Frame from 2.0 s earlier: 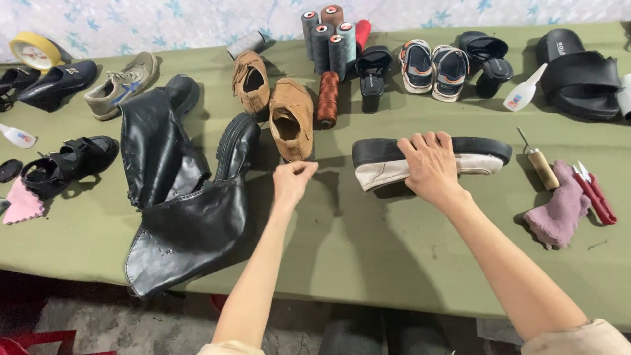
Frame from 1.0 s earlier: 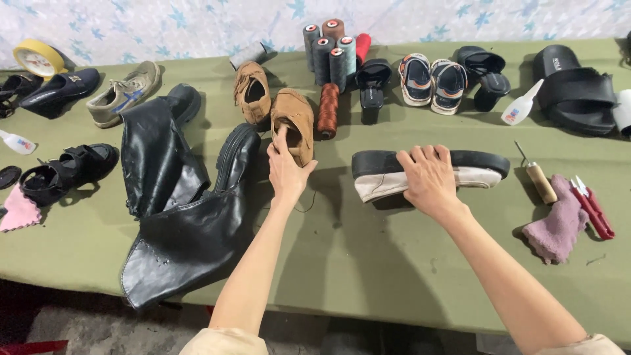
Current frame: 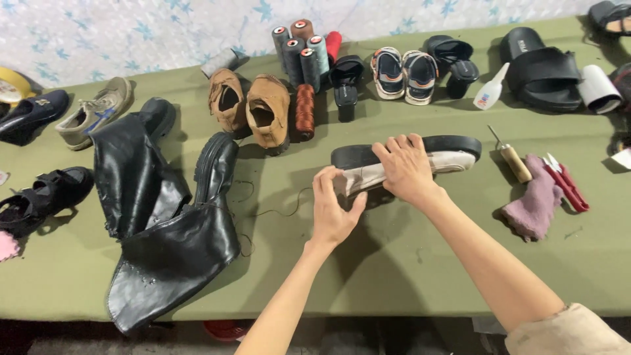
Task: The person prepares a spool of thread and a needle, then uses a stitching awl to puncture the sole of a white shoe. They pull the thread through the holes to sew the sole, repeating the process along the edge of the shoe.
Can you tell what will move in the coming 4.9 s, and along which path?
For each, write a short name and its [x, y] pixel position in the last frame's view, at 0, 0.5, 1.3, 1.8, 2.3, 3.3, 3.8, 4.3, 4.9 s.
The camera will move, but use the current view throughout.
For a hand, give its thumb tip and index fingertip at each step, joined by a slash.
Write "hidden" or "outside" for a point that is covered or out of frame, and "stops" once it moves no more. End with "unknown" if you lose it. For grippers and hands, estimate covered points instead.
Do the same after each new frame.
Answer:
white loafer with black sole: [406, 164] [400, 165] [403, 165] [405, 164] [405, 164] [388, 185] stops
wooden-handled stitching awl: [513, 160] [513, 160] [512, 159] [519, 160] [407, 205] [376, 198] [362, 199] stops
left hand: [360, 196]/[342, 176] [351, 197]/[333, 170] [351, 193]/[335, 168] [351, 192]/[338, 168] [351, 190]/[340, 163] [327, 179]/[329, 174] [331, 184]/[331, 175] stops
right hand: [392, 179]/[382, 157] [388, 178]/[380, 156] [508, 175]/[527, 168] [519, 178]/[522, 168] [412, 214]/[413, 206] [375, 207]/[376, 201] [364, 210]/[362, 193] [363, 205]/[364, 194] [362, 204]/[363, 196]

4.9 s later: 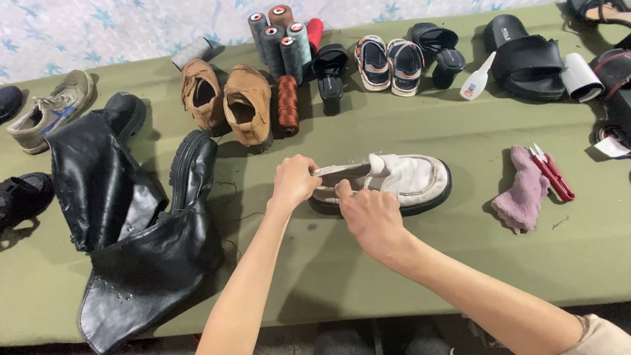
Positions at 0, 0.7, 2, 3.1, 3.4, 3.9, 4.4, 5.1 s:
white loafer with black sole: [382, 183] [383, 183] [382, 180] [402, 211] [398, 211] [394, 203] [382, 183] [381, 185]
wooden-handled stitching awl: [349, 197] hidden hidden [371, 249] [370, 249] [364, 246] hidden hidden
left hand: [319, 182]/[317, 173] [317, 183]/[320, 179] [327, 190]/[321, 181] [334, 232]/[328, 219] [338, 238]/[324, 221] [332, 232]/[319, 205] [326, 200]/[316, 192] [326, 209]/[323, 200]
right hand: [352, 203]/[352, 194] [349, 182]/[349, 194] [344, 174]/[354, 189] [368, 256]/[380, 242] [369, 256]/[377, 242] [361, 250]/[368, 229] [339, 187]/[347, 195] [381, 204]/[368, 197]

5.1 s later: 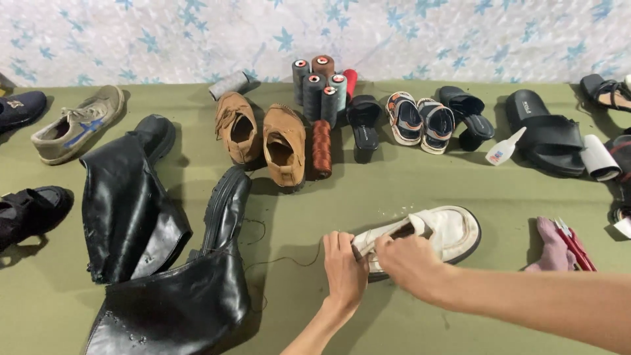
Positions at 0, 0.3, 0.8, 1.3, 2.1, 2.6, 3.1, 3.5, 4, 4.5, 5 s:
white loafer with black sole: [414, 240] [414, 237] [414, 236] [417, 234] [416, 237] [415, 234] [411, 223] [410, 224] [411, 229] [422, 221] [419, 217]
wooden-handled stitching awl: hidden hidden hidden [376, 246] [380, 270] [378, 269] [370, 261] [366, 259] [365, 261] [377, 252] [375, 253]
strand of brown thread: [284, 258] [284, 258] [284, 258] [284, 258] [284, 258] [284, 258] [284, 258] [284, 258] [284, 258] [284, 258] [312, 238]
left hand: [354, 257]/[353, 247] [351, 260]/[352, 248] [353, 253]/[353, 248] [354, 247]/[354, 247] [377, 261]/[365, 248] [371, 254]/[363, 244] [348, 247]/[343, 231] [344, 246]/[343, 232] [346, 249]/[344, 235] [311, 257]/[301, 231] [306, 251]/[309, 245]
right hand: [409, 257]/[396, 249] [377, 244]/[393, 258] [372, 240]/[389, 258] [376, 247]/[395, 260] [378, 269]/[386, 265] [376, 270]/[382, 263] [363, 265]/[376, 253] [365, 263]/[373, 261] [361, 264]/[373, 259] [372, 256]/[390, 238] [370, 256]/[387, 238]

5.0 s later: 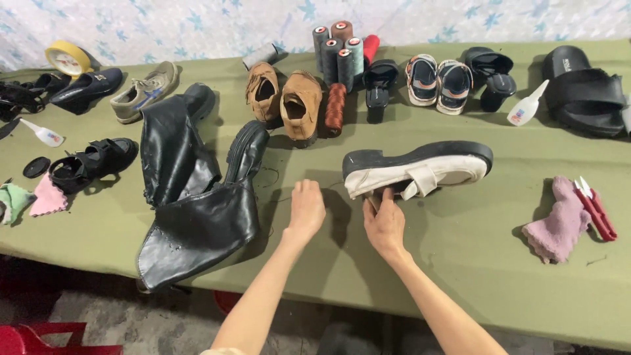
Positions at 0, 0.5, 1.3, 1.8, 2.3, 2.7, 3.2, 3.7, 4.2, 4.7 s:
strand of brown thread: [320, 189] [334, 171] [325, 176] [308, 184] [321, 195] [330, 189] [328, 192] [325, 190] stops
left hand: [313, 198]/[316, 194] [370, 151]/[367, 150] [342, 134]/[339, 133] [311, 164]/[309, 157] [337, 141]/[348, 147] [337, 170]/[341, 182] [327, 184]/[331, 189] [323, 183]/[326, 188] [320, 192]/[323, 191] [320, 188]/[319, 186]
right hand: [367, 203]/[387, 190] [367, 202]/[376, 197] [366, 203]/[375, 200] [368, 204]/[376, 198] [373, 204]/[381, 194] stops

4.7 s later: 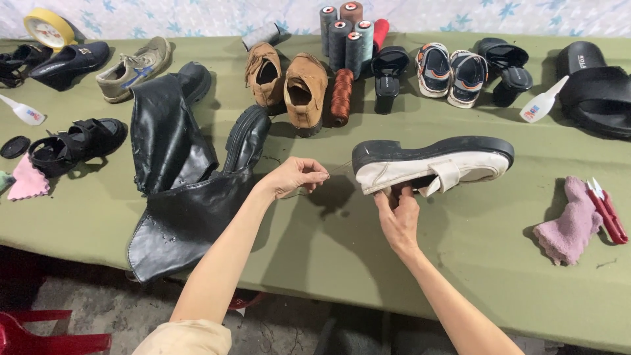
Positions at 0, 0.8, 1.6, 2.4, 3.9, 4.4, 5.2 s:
strand of brown thread: [333, 176] [330, 155] [349, 154] [332, 160] [325, 183] [321, 180] [319, 161]
left hand: [327, 178]/[326, 176] [327, 153]/[325, 154] [349, 146]/[344, 153] [319, 166]/[320, 167] [306, 192]/[309, 182] [299, 188]/[300, 176] [296, 169]/[298, 165]

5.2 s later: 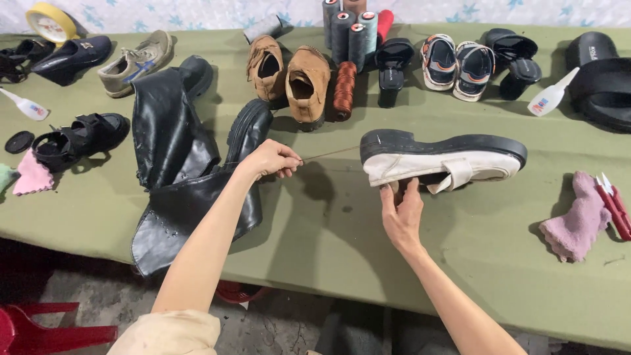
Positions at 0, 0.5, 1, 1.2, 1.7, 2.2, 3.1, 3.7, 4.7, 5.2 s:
strand of brown thread: [320, 156] [322, 156] [324, 156] [322, 157] [320, 161] [321, 172] [320, 163] [320, 166] [334, 173] [349, 184]
left hand: [297, 163]/[300, 160] [299, 161]/[303, 161] [302, 162]/[304, 163] [301, 164]/[301, 165] [300, 165]/[299, 167] [297, 164]/[297, 165] [297, 167]/[303, 162] [296, 171]/[294, 171] [320, 155]/[323, 144] [368, 172]/[355, 148]

